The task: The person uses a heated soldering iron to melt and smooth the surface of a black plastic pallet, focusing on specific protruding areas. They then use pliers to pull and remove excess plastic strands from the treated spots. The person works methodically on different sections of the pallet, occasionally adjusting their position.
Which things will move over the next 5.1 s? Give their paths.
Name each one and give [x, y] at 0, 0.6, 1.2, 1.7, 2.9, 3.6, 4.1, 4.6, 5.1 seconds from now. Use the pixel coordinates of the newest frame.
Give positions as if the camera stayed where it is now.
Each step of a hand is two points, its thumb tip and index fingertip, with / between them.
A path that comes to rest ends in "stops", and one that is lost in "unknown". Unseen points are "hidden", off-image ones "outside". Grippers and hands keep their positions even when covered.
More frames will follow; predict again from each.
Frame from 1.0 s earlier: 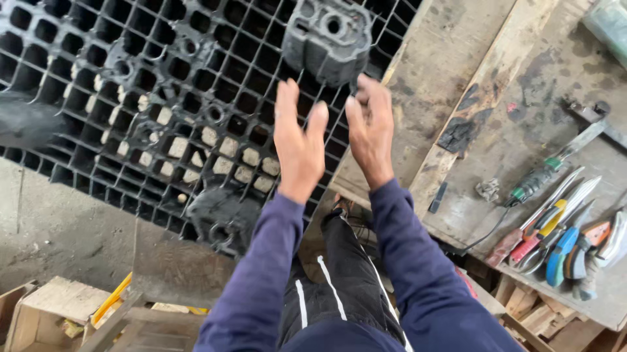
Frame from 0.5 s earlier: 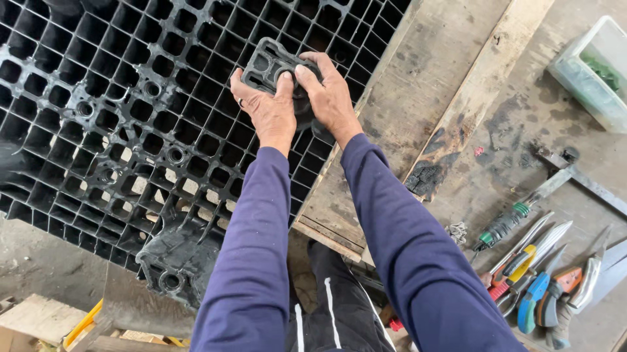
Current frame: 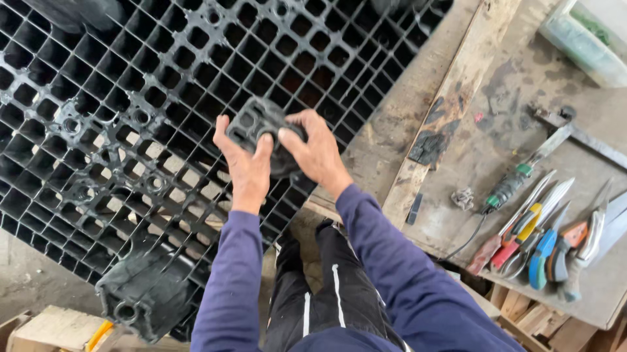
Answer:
black plastic pallet: [167, 127] [156, 160] [191, 155] [184, 149] stops
left hand: [266, 140]/[222, 119] [197, 239]/[157, 218] [295, 192]/[267, 174] [296, 174]/[271, 161] [270, 193]/[245, 179] [276, 197]/[254, 181] [253, 169]/[230, 153] [240, 178]/[220, 165] [270, 253]/[265, 244]
right hand: [284, 137]/[290, 125] [210, 247]/[223, 230] [329, 180]/[341, 159] [329, 180]/[340, 153] [309, 199]/[319, 162] [308, 210]/[322, 176] [284, 192]/[303, 157] [270, 204]/[269, 166] [292, 215]/[269, 197]

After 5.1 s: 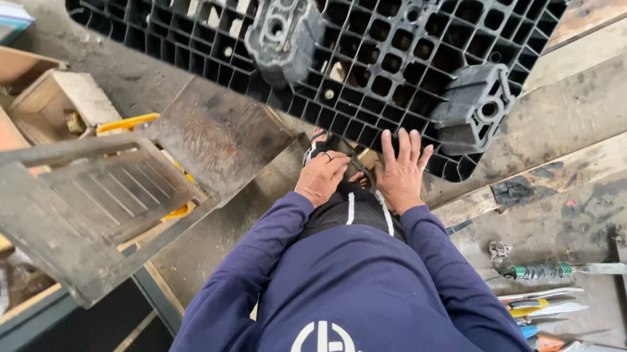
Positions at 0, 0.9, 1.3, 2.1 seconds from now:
black plastic pallet: [353, 49] [353, 49] outside outside
left hand: [342, 167]/[347, 158] [262, 78]/[274, 87] [256, 49]/[267, 54] [272, 125]/[266, 110]
right hand: [377, 163]/[386, 132] [386, 134]/[370, 140] [396, 103]/[387, 102] [407, 140]/[393, 132]

